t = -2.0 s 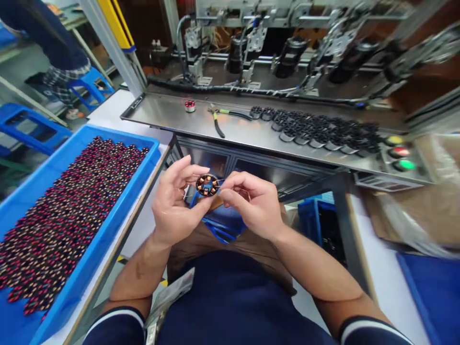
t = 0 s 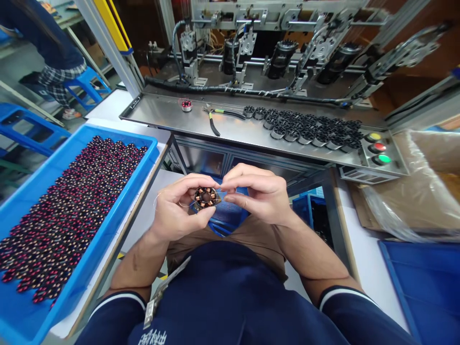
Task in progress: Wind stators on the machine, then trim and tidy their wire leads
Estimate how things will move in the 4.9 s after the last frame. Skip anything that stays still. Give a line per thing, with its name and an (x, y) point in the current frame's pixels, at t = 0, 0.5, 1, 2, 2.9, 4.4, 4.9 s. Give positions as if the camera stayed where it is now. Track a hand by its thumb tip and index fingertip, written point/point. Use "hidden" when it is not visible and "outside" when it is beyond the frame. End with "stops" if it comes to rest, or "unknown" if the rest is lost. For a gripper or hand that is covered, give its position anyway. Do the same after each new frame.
copper-wound stator: (206, 198) (209, 194) (219, 193) (220, 190) (222, 181) (221, 184) (224, 193)
left hand: (214, 204)/(218, 185) (214, 197)/(217, 178) (230, 204)/(228, 179) (231, 192)/(228, 173) (222, 204)/(218, 166) (218, 190)/(220, 176) (199, 189)/(213, 174)
right hand: (221, 197)/(218, 193) (225, 197)/(228, 203) (238, 209)/(237, 172) (238, 192)/(233, 191) (238, 179)/(233, 185) (234, 182)/(231, 190) (234, 186)/(235, 193)

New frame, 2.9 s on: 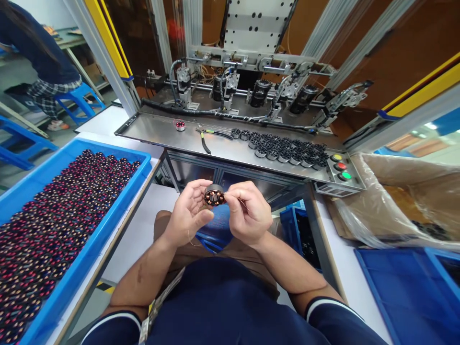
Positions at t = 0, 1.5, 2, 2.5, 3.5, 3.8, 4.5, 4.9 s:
copper-wound stator: (214, 196) (213, 199) (216, 208) (222, 209) (221, 208) (219, 206) (217, 204) (223, 213)
left hand: (214, 218)/(211, 183) (211, 205)/(212, 192) (194, 204)/(206, 190) (219, 210)/(222, 190) (229, 222)/(212, 190) (226, 222)/(207, 189) (221, 214)/(207, 188) (205, 190)/(231, 211)
right hand: (228, 195)/(223, 200) (225, 198)/(222, 205) (224, 201)/(225, 208) (228, 213)/(233, 205) (231, 198)/(230, 209) (227, 198)/(225, 208) (226, 192)/(226, 201) (232, 206)/(229, 208)

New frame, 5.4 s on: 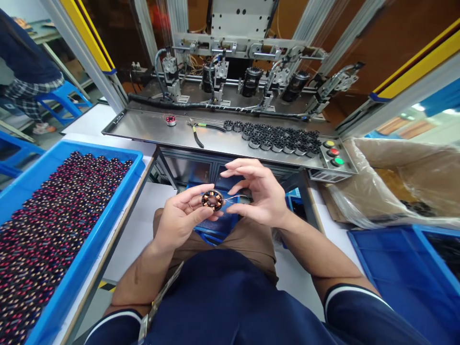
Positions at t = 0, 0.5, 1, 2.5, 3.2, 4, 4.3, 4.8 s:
copper-wound stator: (212, 200) (213, 199) (212, 213) (207, 188) (218, 199) (213, 193) (215, 195) (215, 207)
left hand: (212, 208)/(212, 185) (216, 208)/(215, 186) (195, 187)/(227, 215) (208, 196)/(204, 179) (220, 217)/(211, 172) (219, 206)/(215, 179) (221, 206)/(218, 181) (215, 217)/(224, 193)
right hand: (226, 210)/(234, 171) (227, 202)/(224, 201) (221, 202)/(215, 210) (221, 184)/(224, 196) (228, 199)/(210, 199) (225, 196)/(227, 202) (231, 193)/(234, 201) (225, 204)/(230, 210)

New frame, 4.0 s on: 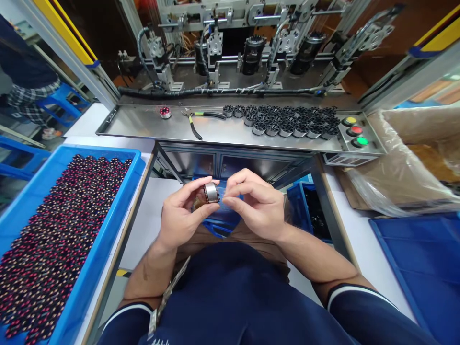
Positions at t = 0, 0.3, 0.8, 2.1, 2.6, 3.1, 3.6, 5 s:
copper-wound stator: (211, 193) (213, 195) (214, 208) (156, 194) (165, 196) (188, 190) (190, 191) (185, 196)
green and black wire cutters: (197, 119) (197, 119) (197, 119) (194, 121) (217, 189) (219, 214) stops
left hand: (219, 206)/(212, 177) (221, 205)/(215, 179) (216, 217)/(221, 193) (163, 201)/(155, 182) (161, 191)/(164, 182) (193, 198)/(189, 179) (195, 199)/(190, 180) (186, 198)/(183, 186)
right hand: (223, 196)/(225, 203) (230, 192)/(235, 200) (222, 207)/(230, 211) (193, 129)/(194, 117) (217, 208)/(211, 186) (218, 228)/(205, 200) (218, 225)/(204, 201) (221, 224)/(205, 202)

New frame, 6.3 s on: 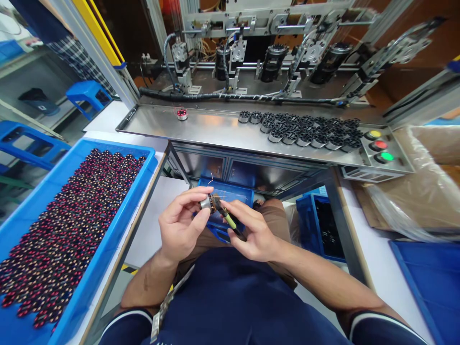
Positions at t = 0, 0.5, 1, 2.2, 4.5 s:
copper-wound stator: (207, 203) (207, 201) (208, 202) (209, 205) (74, 244)
green and black wire cutters: (229, 218) (238, 213) (248, 231) (242, 230) (214, 127)
left hand: (209, 208)/(207, 197) (212, 210)/(205, 195) (213, 209)/(214, 194) (209, 213)/(201, 194) (80, 249)/(69, 229)
right hand: (230, 226)/(217, 201) (235, 226)/(225, 199) (253, 255)/(231, 218) (246, 250)/(220, 226) (205, 140)/(205, 137)

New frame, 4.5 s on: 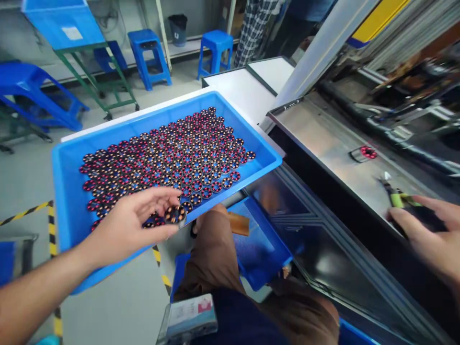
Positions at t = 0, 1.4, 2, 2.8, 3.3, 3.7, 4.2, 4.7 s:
red-wound stator: (367, 153) (401, 143) hidden (420, 302) (358, 157) (352, 136) (343, 136) (345, 141)
green and black wire cutters: (400, 199) (425, 188) (414, 195) stops
left hand: (176, 225)/(179, 193) (420, 153)/(428, 118) unknown
right hand: (386, 213)/(379, 203) outside unknown

